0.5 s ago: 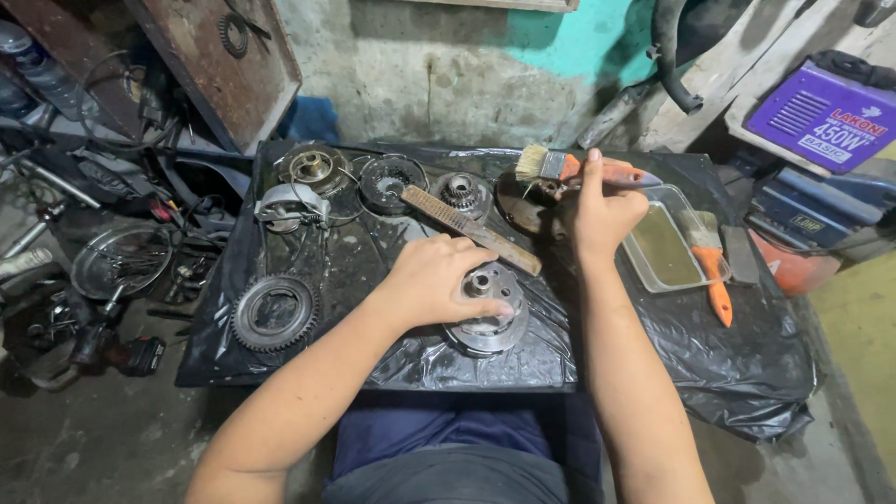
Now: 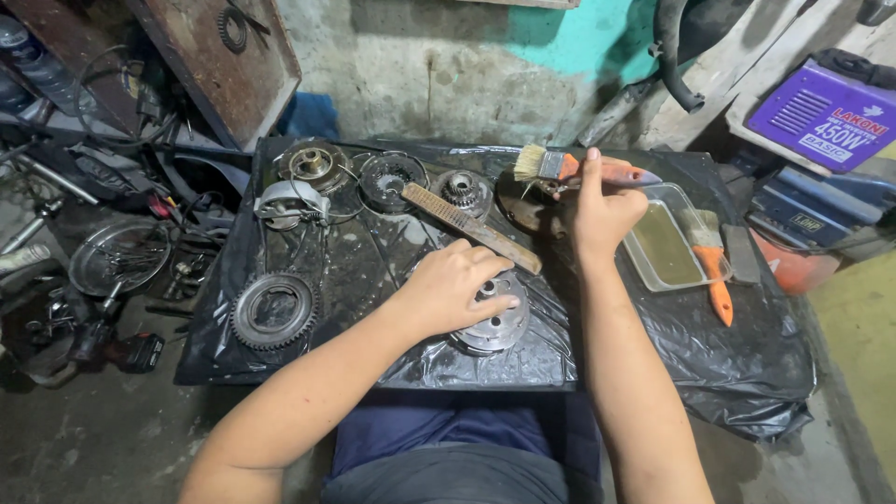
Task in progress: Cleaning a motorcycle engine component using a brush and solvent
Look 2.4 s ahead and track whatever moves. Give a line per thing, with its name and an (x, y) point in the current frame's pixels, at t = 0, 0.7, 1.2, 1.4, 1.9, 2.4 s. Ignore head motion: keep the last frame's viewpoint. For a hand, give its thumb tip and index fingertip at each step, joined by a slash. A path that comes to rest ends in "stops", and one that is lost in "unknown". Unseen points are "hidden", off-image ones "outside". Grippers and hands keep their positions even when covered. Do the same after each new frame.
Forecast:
left hand: (512, 304)/(510, 265) (507, 375)/(537, 299) (510, 373)/(535, 308) (512, 372)/(532, 311) (517, 316)/(528, 310) (506, 311)/(528, 312)

